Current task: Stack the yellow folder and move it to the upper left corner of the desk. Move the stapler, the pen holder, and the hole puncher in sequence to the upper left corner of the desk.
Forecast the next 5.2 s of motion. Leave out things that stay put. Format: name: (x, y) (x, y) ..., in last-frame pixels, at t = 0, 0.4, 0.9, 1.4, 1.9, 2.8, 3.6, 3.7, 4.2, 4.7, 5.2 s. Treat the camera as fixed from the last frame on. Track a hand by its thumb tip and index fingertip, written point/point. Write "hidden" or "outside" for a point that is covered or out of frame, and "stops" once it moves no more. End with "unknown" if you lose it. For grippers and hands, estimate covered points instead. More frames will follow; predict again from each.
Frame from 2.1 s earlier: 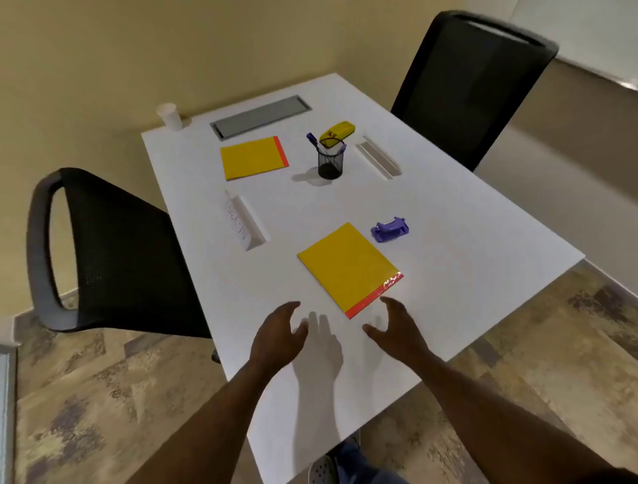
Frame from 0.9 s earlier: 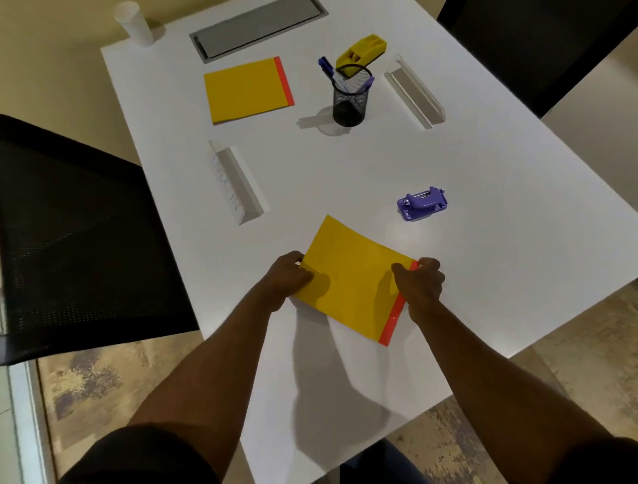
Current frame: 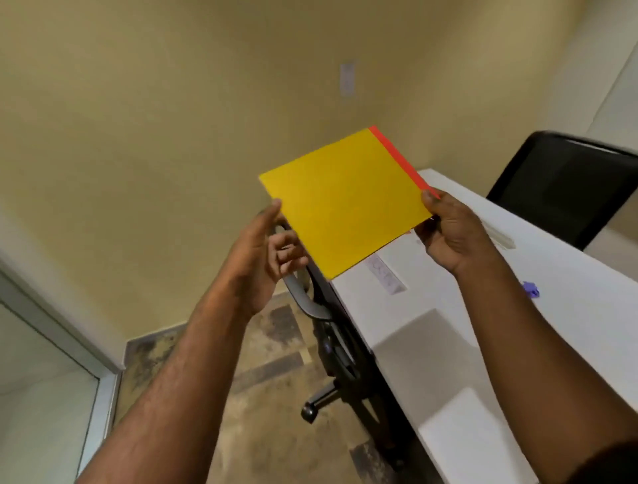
yellow folder with red edge: (347, 200) (242, 208) (224, 178) (247, 172) (298, 170) (362, 186) (361, 189) (361, 186) hidden hidden hidden
yellow folder with red edge: (378, 225) (378, 225) (378, 225) (378, 225) (374, 219) (381, 233) (361, 199) stops
yellow stapler: (447, 212) (447, 212) (447, 212) (447, 212) (447, 212) (447, 212) (447, 212) (447, 212) (447, 212) (447, 212) (435, 198)
left hand: (277, 204)/(293, 217) (185, 220)/(194, 220) (196, 188)/(203, 180) (232, 171)/(238, 166) (288, 165)/(293, 165) (351, 182)/(354, 184) (355, 182)/(354, 185) (356, 183)/(356, 186) (362, 185)/(361, 183) (362, 197)/(371, 185) (360, 201)/(378, 191)
right hand: (419, 190)/(414, 183) (291, 161)/(288, 160) (261, 144)/(261, 147) (301, 182)/(306, 184) (345, 210)/(360, 217) (380, 221)/(384, 232) (368, 195)/(373, 198) (366, 195)/(373, 201) (363, 197)/(375, 204) (423, 207)/(436, 209) (424, 203)/(439, 203)

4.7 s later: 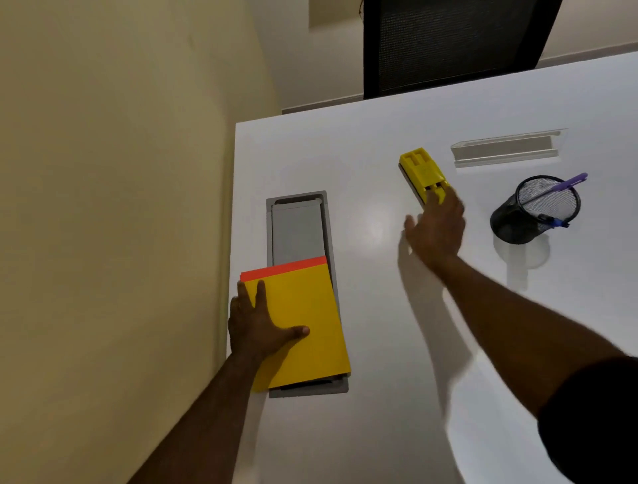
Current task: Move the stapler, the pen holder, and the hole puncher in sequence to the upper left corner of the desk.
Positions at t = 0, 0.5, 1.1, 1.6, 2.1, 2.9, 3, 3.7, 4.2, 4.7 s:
yellow folder with red edge: (296, 323) (300, 330) (291, 335) stops
yellow stapler: (424, 176) (392, 179) (269, 255) (274, 257) stops
black mesh pen holder: (533, 210) (533, 210) (533, 210) (533, 210) (534, 208) (309, 161) (285, 160) (262, 162) stops
left hand: (307, 328)/(257, 278) (311, 337)/(281, 270) (314, 350)/(278, 283) (317, 352)/(281, 281) (333, 308)/(299, 281) (281, 309)/(236, 281) (281, 308)/(236, 281) (283, 308)/(239, 280) (370, 301)/(350, 262) (433, 334)/(428, 243)
right hand: (411, 219)/(432, 197) (395, 209)/(413, 182) (293, 270)/(286, 234) (416, 241)/(429, 235) (505, 220)/(567, 213) (292, 182)/(312, 157) (271, 177)/(292, 154) (300, 210)/(334, 175) (441, 240)/(454, 230) (628, 202)/outside

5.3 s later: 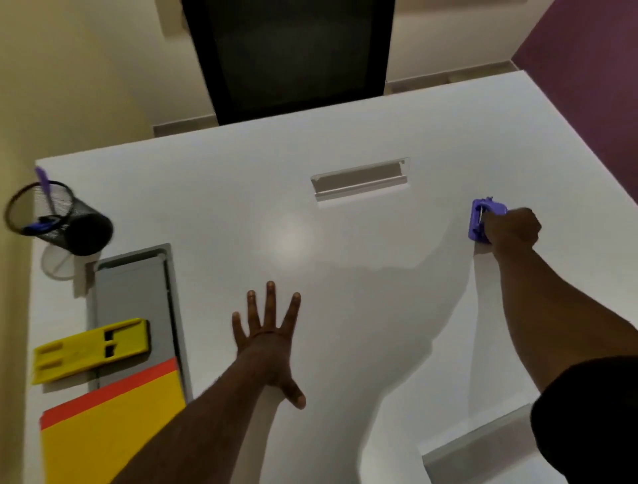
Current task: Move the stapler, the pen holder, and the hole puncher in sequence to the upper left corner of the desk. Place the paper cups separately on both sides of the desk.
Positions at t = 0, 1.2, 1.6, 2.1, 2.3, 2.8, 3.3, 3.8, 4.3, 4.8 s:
purple hole puncher: (486, 219) (99, 288) (104, 284) stops
white paper cup: hidden hidden hidden hidden hidden outside hidden outside (618, 433) (627, 435)
left hand: (305, 405)/(295, 292) (128, 464)/(96, 421) (32, 466)/(27, 435) outside outside outside unknown
right hand: (483, 219)/(499, 224) (91, 279)/(119, 266) (130, 341)/(149, 329) outside outside outside unknown

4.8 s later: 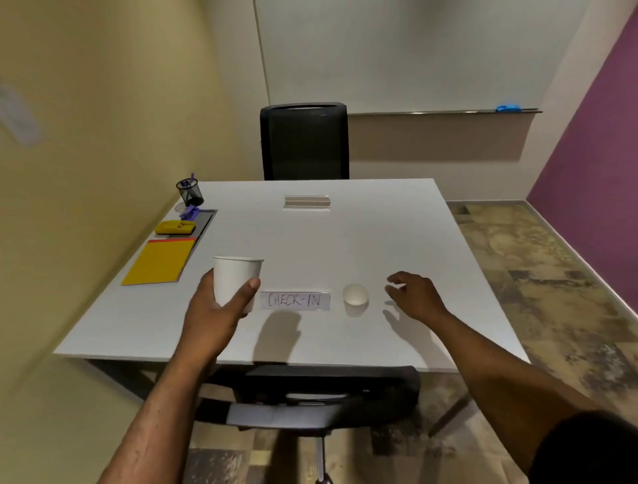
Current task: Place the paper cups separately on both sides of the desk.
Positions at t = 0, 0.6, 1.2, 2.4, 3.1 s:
white paper cup: (236, 280) (481, 306) (609, 289) (404, 202) (340, 199)
left hand: (258, 282)/(242, 268) (540, 320)/(495, 291) outside/(608, 277) (418, 240)/(398, 249) (411, 234)/(389, 246)
right hand: (389, 287)/(389, 280) (530, 306)/(520, 281) outside (420, 194)/(413, 192) (358, 192)/(347, 186)

